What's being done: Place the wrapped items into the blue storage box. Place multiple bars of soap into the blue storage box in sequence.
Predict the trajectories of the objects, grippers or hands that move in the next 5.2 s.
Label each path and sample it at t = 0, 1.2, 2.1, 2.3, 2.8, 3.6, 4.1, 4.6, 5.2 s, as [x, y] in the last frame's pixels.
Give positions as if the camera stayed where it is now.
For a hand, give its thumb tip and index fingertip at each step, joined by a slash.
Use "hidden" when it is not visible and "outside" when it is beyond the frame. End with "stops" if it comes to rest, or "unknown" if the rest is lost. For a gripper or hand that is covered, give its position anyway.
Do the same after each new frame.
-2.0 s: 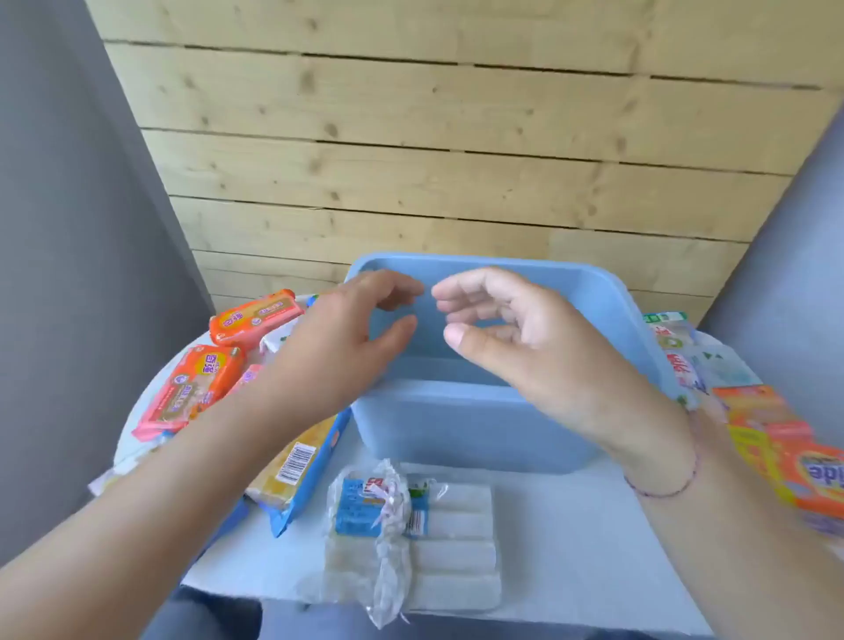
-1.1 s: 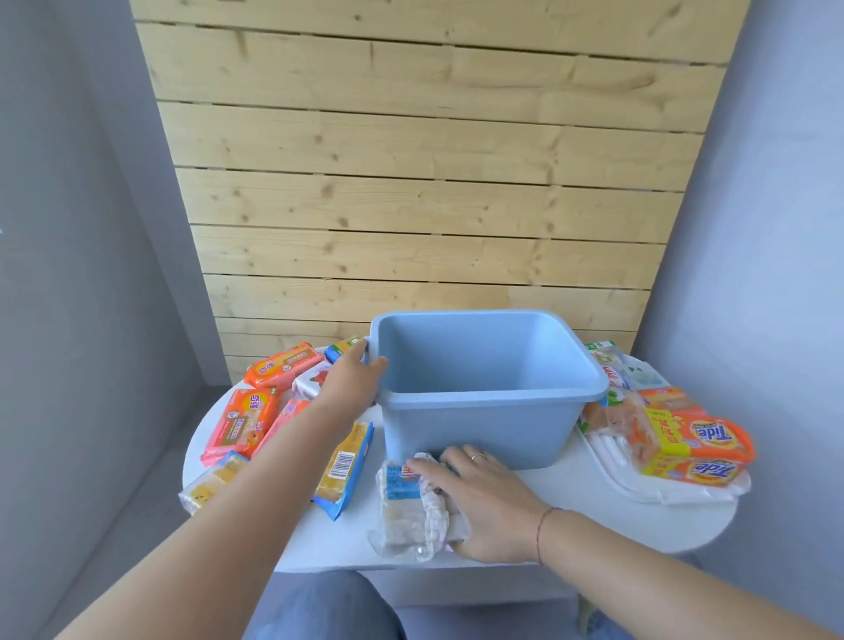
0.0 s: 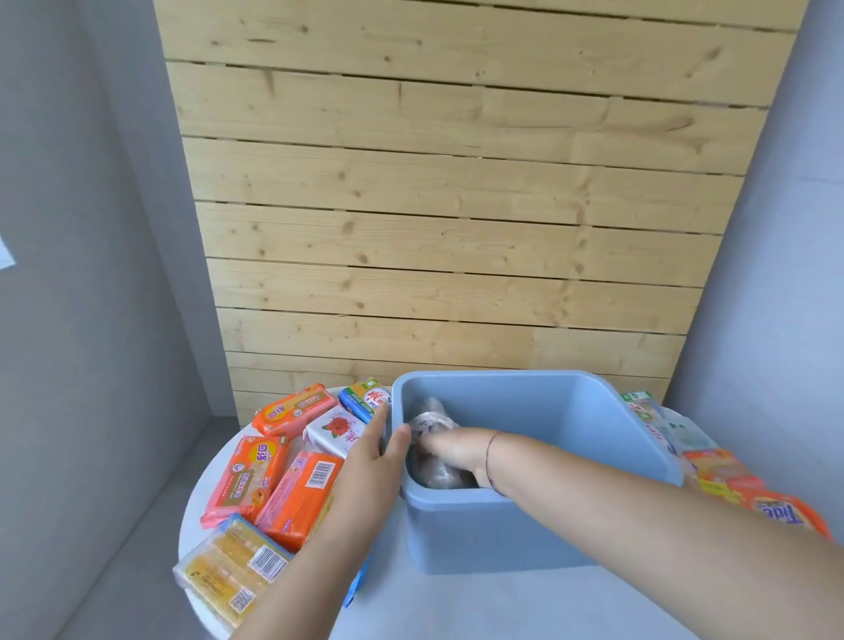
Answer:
clear-wrapped white soap multipack: [438, 449] [448, 463] [472, 466] stops
orange and yellow Tide soap pack: [772, 512] [772, 512] [772, 512] [772, 512] [751, 527] [561, 419] [511, 460] [509, 457] [515, 460]
amber soap pack with blue-green wrapper: [659, 438] [659, 438] [659, 438] [659, 438] [659, 438] hidden hidden hidden [643, 428]
right hand: [410, 441]/[415, 448] [485, 487]/[468, 476] [571, 366]/[546, 338] [721, 392]/[705, 353] [740, 550]/[708, 472] [517, 394]/[553, 401] [492, 469]/[511, 456] [496, 470]/[512, 457] [650, 418]/[656, 427]

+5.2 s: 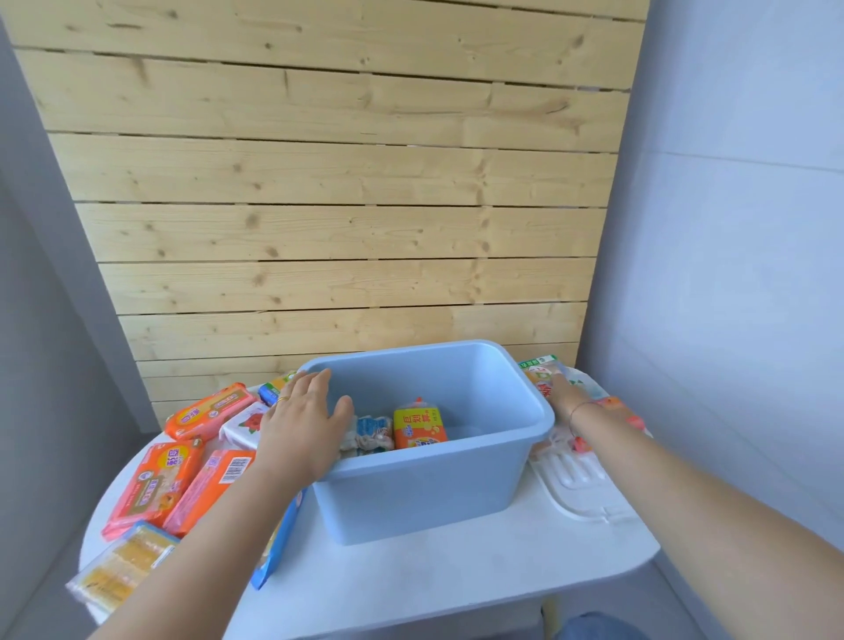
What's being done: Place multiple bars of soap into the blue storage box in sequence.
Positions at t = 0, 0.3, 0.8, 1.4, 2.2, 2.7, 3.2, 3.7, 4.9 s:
amber soap pack with blue-green wrapper: [545, 387] [547, 372] [475, 345] [450, 421] [469, 423] stops
orange-pink wrapped soap bar: [617, 416] [617, 416] [617, 416] [617, 416] [586, 427] [580, 428] [600, 414] [351, 401] [333, 425]
pale mint wrapped soap bar: [584, 384] [584, 384] [584, 384] [584, 384] [584, 384] [584, 384] [584, 384] [584, 384] [563, 394]
left hand: [342, 392]/[324, 363] [343, 390]/[325, 363] [344, 392]/[326, 364] [342, 392]/[325, 364] [341, 394]/[327, 366] [336, 385]/[315, 356] [333, 383]/[312, 358] [308, 376]/[308, 357] [328, 385]/[344, 380]
right hand: [546, 377]/[556, 385] [525, 385]/[561, 374] [468, 329]/[478, 323] [448, 449]/[457, 443] [610, 459]/[568, 408] [602, 445]/[576, 403] [584, 431]/[584, 391] [337, 371]/[353, 402] [577, 429]/[553, 377]

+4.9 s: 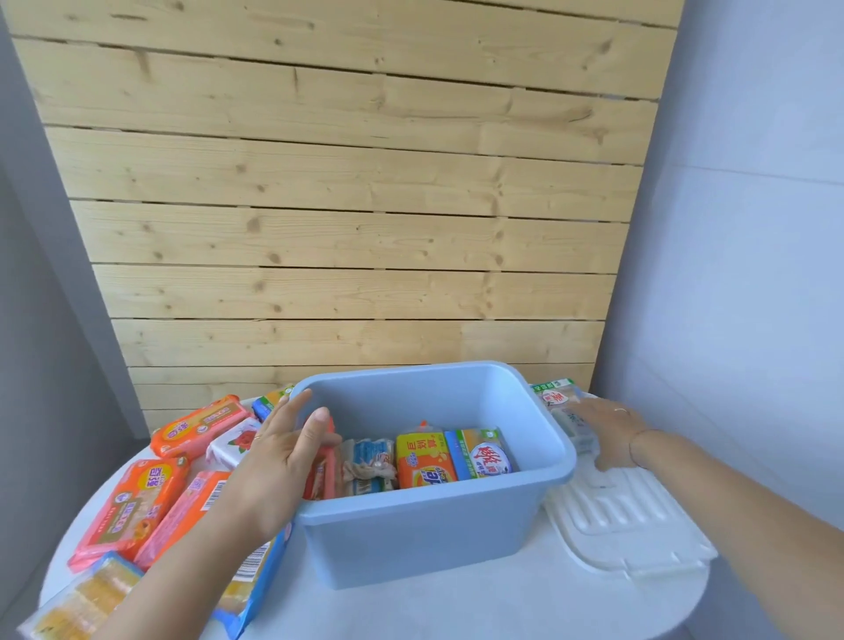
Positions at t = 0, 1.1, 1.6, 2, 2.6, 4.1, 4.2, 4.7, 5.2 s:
orange-pink wrapped soap bar: [323, 465] [313, 481] [312, 445] [319, 449] [329, 455] [284, 476] stops
pale mint wrapped soap bar: [580, 422] [361, 436] [350, 458] [353, 457] [357, 455] [341, 462] stops
clear-wrapped tan soap bar with green label: [555, 393] [555, 393] [555, 393] [555, 393] [543, 396] [345, 455] [357, 474] stops
yellow soap bar in blue-edged wrapper: [251, 570] [251, 570] [251, 570] [251, 570] [251, 570] [251, 570] [247, 559] [249, 532] [195, 433]
left hand: [322, 412]/[341, 403] [323, 413]/[338, 413] [333, 424]/[347, 441] unknown
right hand: [595, 462]/[569, 403] [345, 412]/[360, 445] [369, 436]/[368, 446] unknown

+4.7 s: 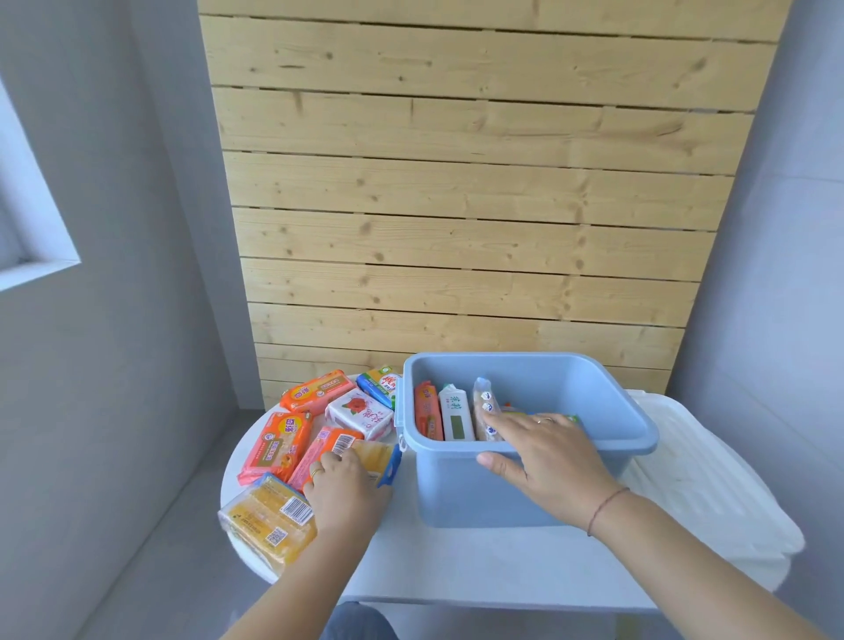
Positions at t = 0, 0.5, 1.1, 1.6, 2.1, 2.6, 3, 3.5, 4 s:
yellow soap bar in blue-edged wrapper: [373, 468] [363, 376] [506, 374] [508, 405] stops
orange wrapped soap bar with barcode: [323, 453] [323, 453] [323, 453] [323, 453] [333, 447] [325, 445] [351, 462] [473, 340] [558, 395]
left hand: [382, 480]/[349, 459] [368, 379]/[355, 376] [498, 361]/[510, 376] [471, 373]/[492, 384] [365, 469]/[332, 447] [340, 447]/[303, 436] [369, 450]/[323, 431] [478, 314]/[454, 316] [451, 345]/[454, 353]
right hand: [478, 448]/[477, 411] [474, 449]/[482, 431] [529, 390]/[525, 402] [506, 400]/[501, 414] [508, 418]/[515, 424] [513, 409]/[540, 426] [513, 409]/[525, 423] [529, 358]/[508, 393] [538, 369]/[536, 388]

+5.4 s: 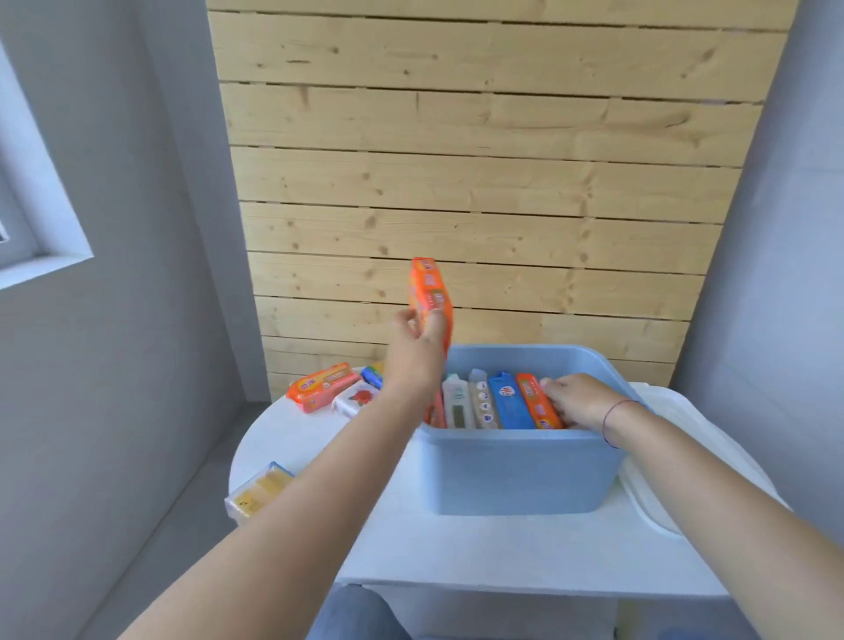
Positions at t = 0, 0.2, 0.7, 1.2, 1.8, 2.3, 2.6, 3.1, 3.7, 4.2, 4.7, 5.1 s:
orange wrapped soap bar with barcode: [538, 401] [551, 419] [541, 404] [542, 415] stops
orange-pink wrapped soap bar: [431, 306] [559, 340] [562, 405] [555, 393] [558, 398] [560, 403] [571, 416] stops
yellow soap bar in blue-edged wrapper: [259, 494] [259, 494] [259, 494] [259, 494] [285, 526] [320, 455] [494, 333] [603, 369] [576, 389] [587, 409] [599, 429] [599, 429]
left hand: [434, 308]/[423, 312] [562, 339]/[547, 349] [540, 402]/[544, 404] [440, 373]/[455, 349] [319, 497]/[277, 479] [327, 433]/[298, 424] [494, 294]/[470, 277] [534, 406]/[533, 419] [527, 407]/[522, 417] [483, 377]/[480, 399] [486, 373]/[487, 395] [368, 326]/[386, 302]
right hand: [540, 380]/[540, 413] [574, 321]/[542, 348] [570, 410]/[570, 418] [557, 383]/[554, 388] [510, 387]/[510, 386] [541, 377]/[535, 374] [548, 297]/[527, 313] [579, 334]/[579, 347] [596, 394]/[586, 393] [521, 385]/[516, 370] [513, 381]/[502, 380] [510, 353]/[498, 357]

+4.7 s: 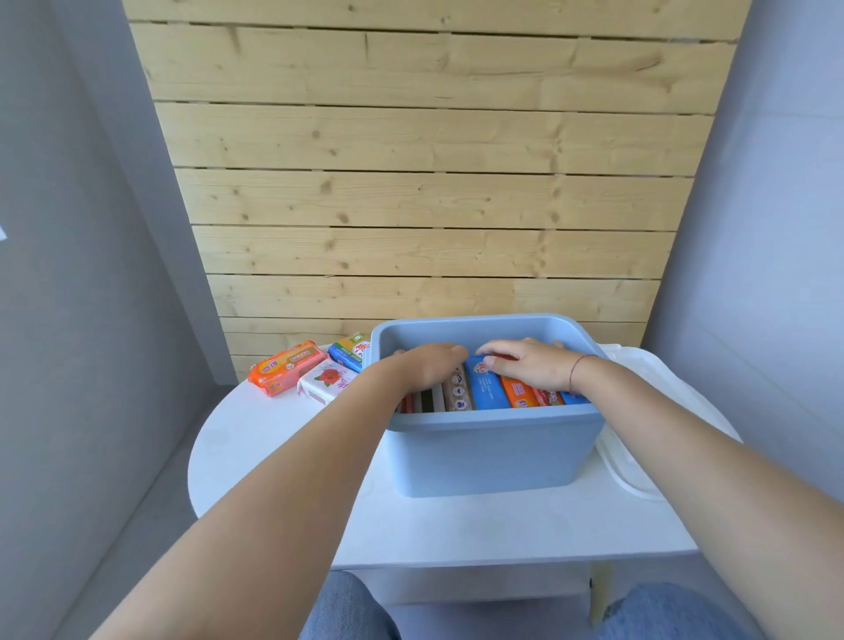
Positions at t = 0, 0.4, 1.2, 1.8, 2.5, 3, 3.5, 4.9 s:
white soap bar with rose print: [327, 383] [327, 383] [333, 408] [411, 274] [435, 336] [430, 352] [429, 369] [432, 371]
orange-pink wrapped soap bar: [287, 367] [287, 367] [287, 367] [287, 367] [287, 367] [287, 367] [287, 367] [339, 284]
left hand: [454, 346]/[457, 368] [323, 302]/[342, 275] [354, 419]/[343, 391] [417, 260]/[387, 250] [435, 325]/[411, 319] [406, 346]/[397, 326] [383, 344]/[408, 331] [347, 299]/[340, 290]
right hand: [483, 352]/[472, 351] [478, 324]/[466, 328] [439, 340]/[424, 347] [426, 295]/[425, 262] [457, 340]/[442, 313] [466, 344]/[456, 347] [462, 367]/[444, 358] [459, 328]/[456, 284]

